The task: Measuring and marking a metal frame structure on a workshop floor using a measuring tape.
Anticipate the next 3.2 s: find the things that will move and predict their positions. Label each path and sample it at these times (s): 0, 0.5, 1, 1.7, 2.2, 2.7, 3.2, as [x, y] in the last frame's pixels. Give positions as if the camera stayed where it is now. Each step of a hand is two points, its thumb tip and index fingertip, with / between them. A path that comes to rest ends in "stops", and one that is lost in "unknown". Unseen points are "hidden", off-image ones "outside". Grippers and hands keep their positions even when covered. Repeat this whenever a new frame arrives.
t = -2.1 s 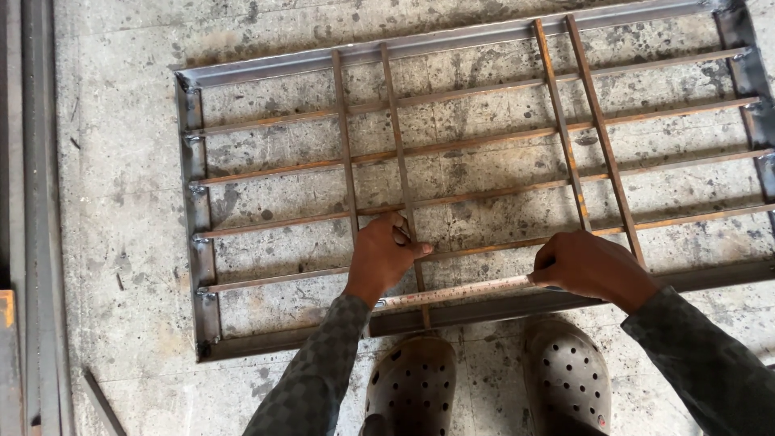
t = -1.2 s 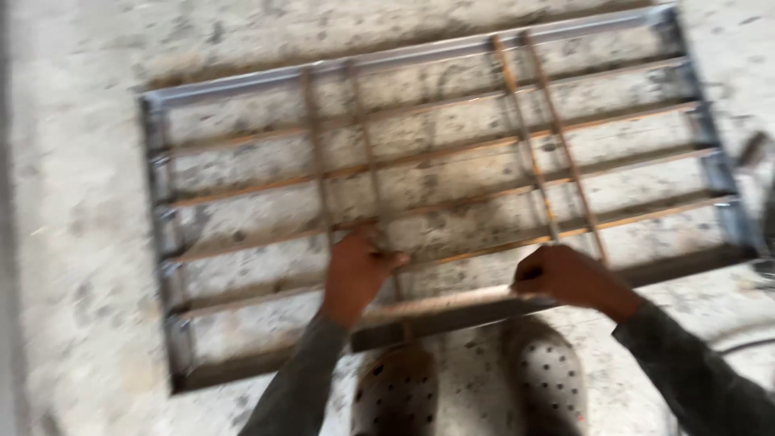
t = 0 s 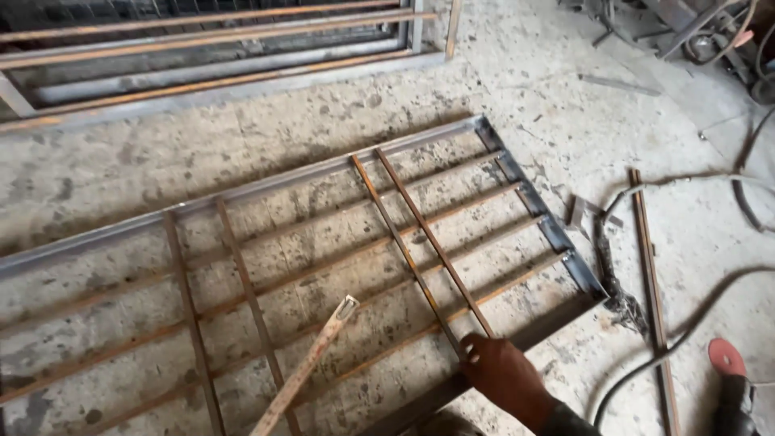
rusty square metal rod: [409, 260] [404, 266] [398, 262] [397, 263] [397, 256] [398, 266] [391, 265]
right hand: [463, 359]/[462, 340] [450, 376]/[454, 353] [457, 387]/[461, 384] [460, 387]/[464, 391] [454, 377]/[460, 376] [451, 384]/[456, 377] [451, 389]/[454, 383]

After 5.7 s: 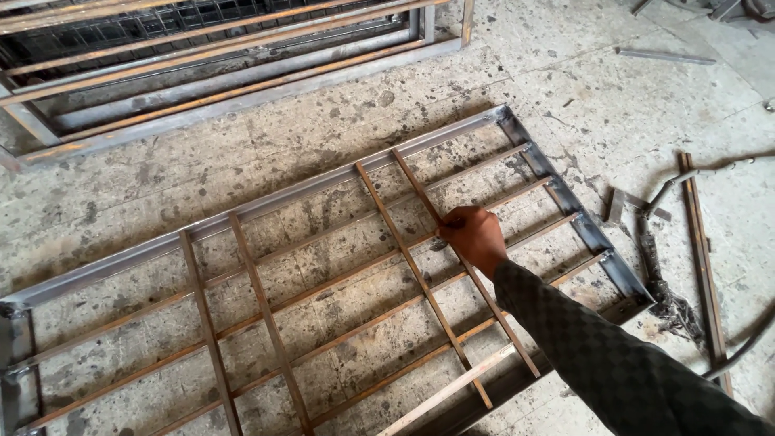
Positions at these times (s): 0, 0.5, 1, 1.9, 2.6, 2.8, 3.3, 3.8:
right hand: [439, 232]/[439, 229] [452, 222]/[456, 220] [614, 387]/[605, 378] [565, 328]/[560, 329] [531, 384]/[534, 379] stops

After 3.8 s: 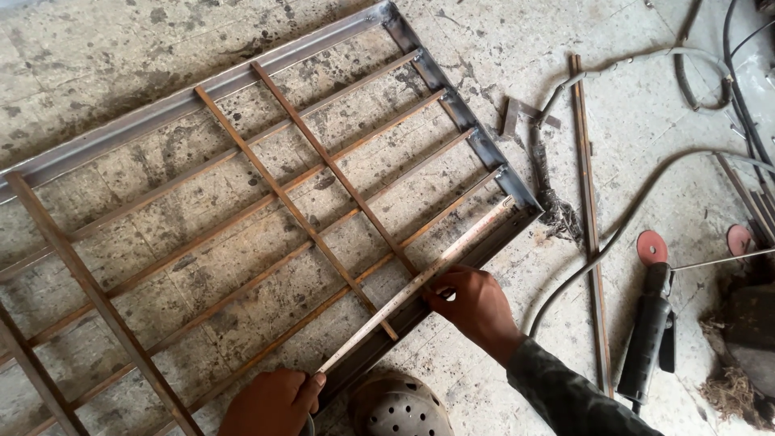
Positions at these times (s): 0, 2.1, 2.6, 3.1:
measuring tape: [415, 285] hidden [297, 379] [298, 378]
rusty square metal rod: [348, 185] [330, 188] [340, 180] [340, 180]
right hand: [428, 297]/[431, 294] [401, 303]/[402, 290] [382, 344]/[398, 330] [382, 342]/[395, 329]

